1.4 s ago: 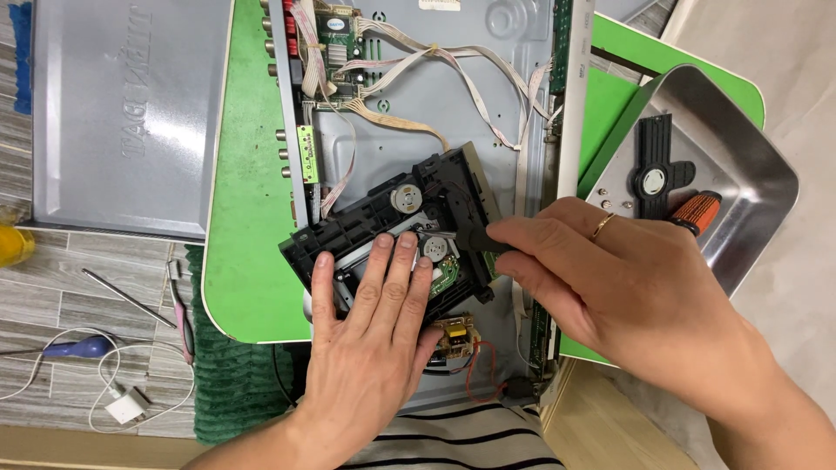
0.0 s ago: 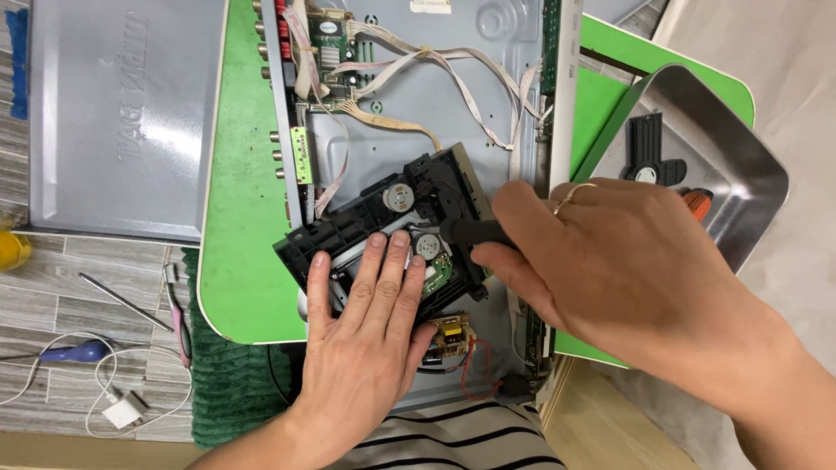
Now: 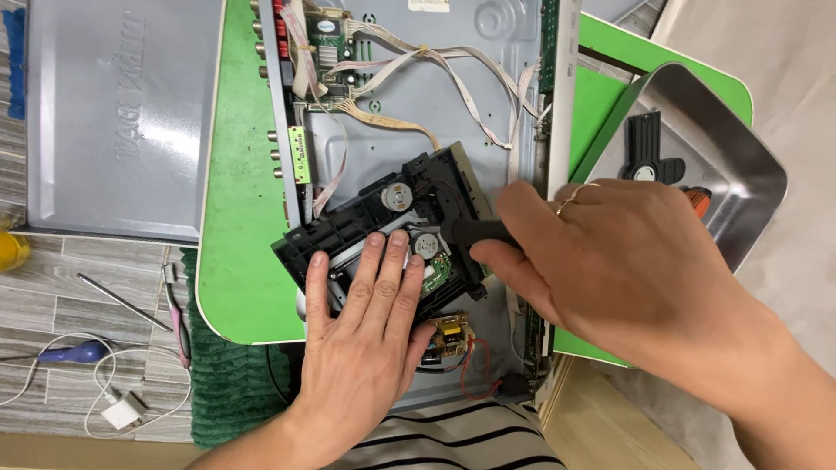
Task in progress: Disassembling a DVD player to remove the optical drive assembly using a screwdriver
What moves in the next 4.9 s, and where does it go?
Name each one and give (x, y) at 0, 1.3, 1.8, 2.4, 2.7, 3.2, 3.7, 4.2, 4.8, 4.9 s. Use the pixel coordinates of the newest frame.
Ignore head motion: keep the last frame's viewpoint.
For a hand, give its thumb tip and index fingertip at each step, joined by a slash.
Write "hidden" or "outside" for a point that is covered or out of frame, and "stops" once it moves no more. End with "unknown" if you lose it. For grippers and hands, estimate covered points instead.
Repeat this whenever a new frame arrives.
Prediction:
black-handled screwdriver: (478, 231) (472, 239) (463, 246) (474, 238) (477, 243) (455, 240) (453, 240) (449, 239) (482, 234) (475, 242)
right hand: (482, 247)/(541, 236) (474, 250)/(504, 222) (458, 267)/(476, 204) (487, 256)/(501, 207) (453, 266)/(540, 255) (517, 256)/(477, 250) (533, 273)/(462, 261) (552, 262)/(477, 272) (483, 253)/(512, 221) (491, 261)/(474, 239)

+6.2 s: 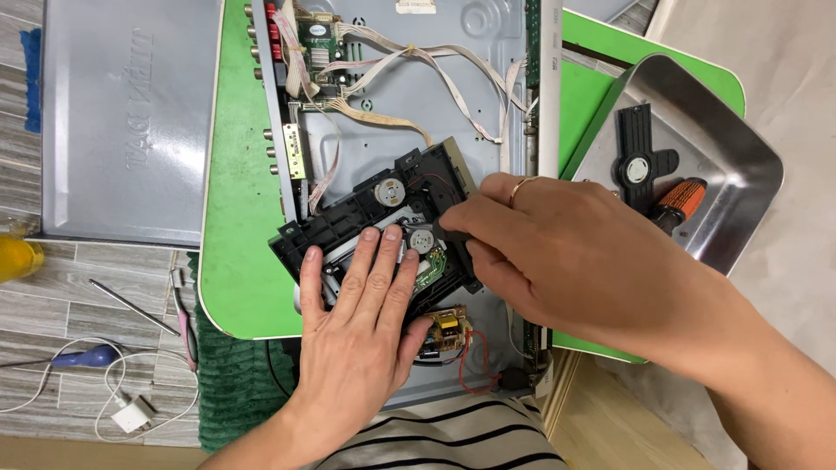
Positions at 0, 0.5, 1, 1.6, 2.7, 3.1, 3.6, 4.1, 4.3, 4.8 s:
black-handled screwdriver: (452, 231) (448, 228) (445, 228) (440, 228) (439, 230) (439, 230) (437, 230) (434, 228) hidden hidden
right hand: (479, 242)/(451, 226) (470, 241)/(451, 223) (496, 230)/(465, 246) (465, 230)/(438, 205) (457, 224)/(486, 241) (464, 226)/(486, 246) (459, 229)/(481, 245) (455, 230)/(487, 242) (439, 234)/(470, 210) (456, 245)/(437, 241)

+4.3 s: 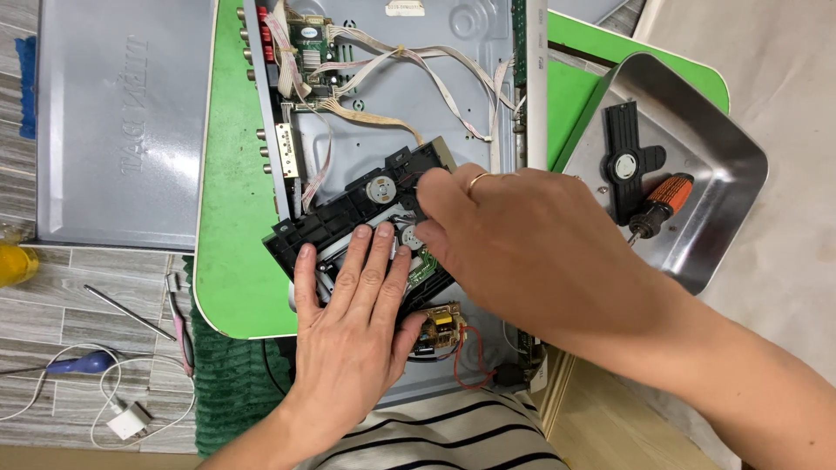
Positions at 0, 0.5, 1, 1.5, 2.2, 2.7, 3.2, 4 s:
black-handled screwdriver: hidden hidden hidden hidden (428, 207) (427, 206) (423, 214) (433, 225)
right hand: (430, 226)/(461, 202) (447, 236)/(428, 232) (469, 237)/(424, 236) (473, 241)/(405, 236) (428, 216)/(472, 203) (437, 212)/(458, 190) (464, 203)/(466, 222) (458, 219)/(476, 229)

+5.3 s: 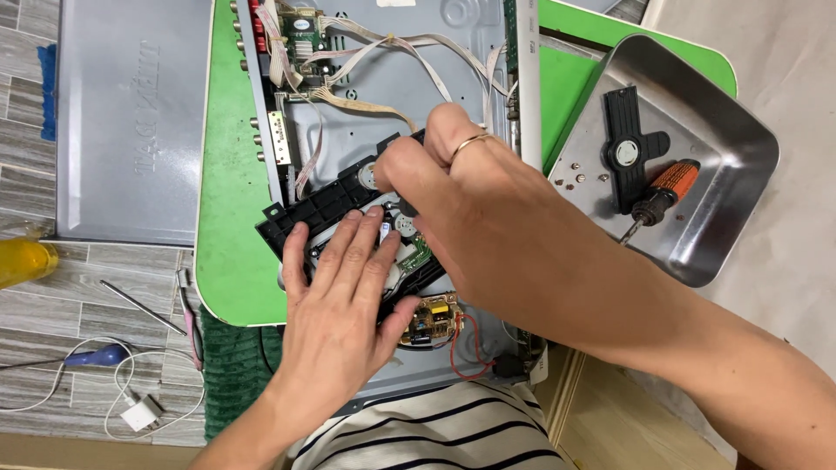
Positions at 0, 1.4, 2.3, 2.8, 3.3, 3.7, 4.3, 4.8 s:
black optical drive assembly: (363, 222) (382, 254) (383, 252) (388, 234) (383, 225) (379, 220) stops
black-handled screwdriver: (408, 206) (417, 184) (434, 179) (505, 133) (461, 174) (456, 166) (465, 182) (461, 191)
left hand: (417, 295)/(397, 235) (419, 198)/(406, 202) (419, 197)/(405, 199) (378, 239)/(360, 210) (409, 286)/(384, 214) (408, 286)/(383, 216) (410, 301)/(398, 249) (406, 312)/(428, 243)
right hand: (423, 194)/(395, 189) (432, 188)/(433, 180) (424, 190)/(430, 167) (526, 126)/(516, 109) (474, 185)/(466, 163) (475, 183)/(469, 162) (489, 196)/(485, 177) (485, 223)/(476, 182)

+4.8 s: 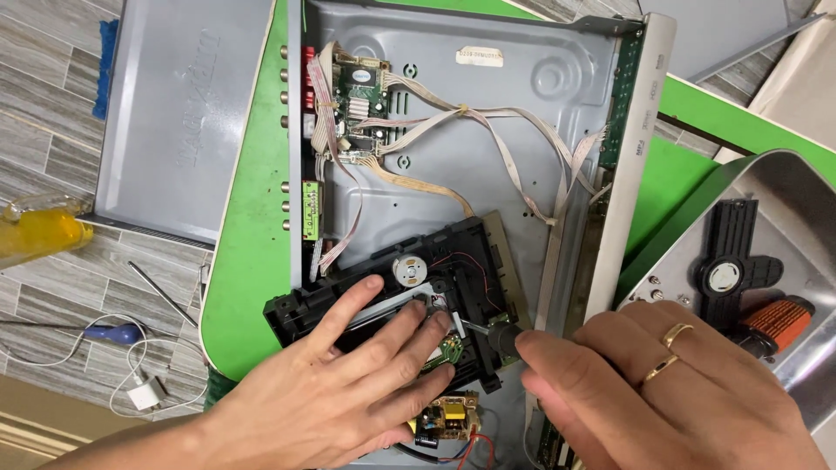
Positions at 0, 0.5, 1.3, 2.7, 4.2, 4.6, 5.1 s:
black optical drive assembly: (401, 317) (401, 316) (408, 320) (372, 369) (394, 333) (409, 378) (450, 446)
black-handled screwdriver: (508, 339) (515, 337) (516, 345) (491, 353) (478, 380) (505, 422) (612, 457)
left hand: (412, 436)/(454, 363) (410, 398)/(435, 372) (414, 452)/(424, 388) outside/(254, 464) (323, 365)/(282, 337) (340, 442)/(275, 435) outside
right hand: (529, 388)/(529, 341) (548, 363)/(533, 332) (543, 380)/(540, 360) (552, 376)/(514, 350) (497, 417)/(505, 394) outside/(490, 391) outside/(560, 446)

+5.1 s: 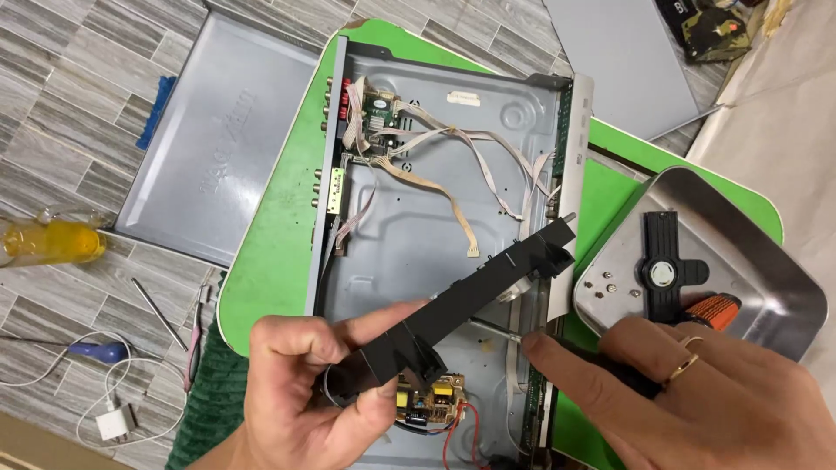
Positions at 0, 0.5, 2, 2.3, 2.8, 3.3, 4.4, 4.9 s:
black optical drive assembly: (451, 311) (468, 314) (476, 264) (472, 255) (481, 264) (480, 257) (497, 271) (493, 263)
black-handled screwdriver: (575, 352) (581, 363) (603, 319) (593, 308) (573, 307) (594, 314) (555, 320) (576, 318)
left hand: (387, 381)/(325, 369) (397, 411)/(351, 373) (416, 299)/(392, 241) (414, 286)/(387, 231) (426, 295)/(401, 241) (420, 287)/(396, 235) (447, 305)/(424, 252) (443, 289)/(419, 239)
right hand: (603, 370)/(535, 347) (593, 389)/(547, 350) (603, 333)/(560, 297) (597, 324)/(558, 291) (603, 322)/(569, 307) (604, 327)/(563, 295) (594, 355)/(568, 326) (603, 335)/(574, 313)

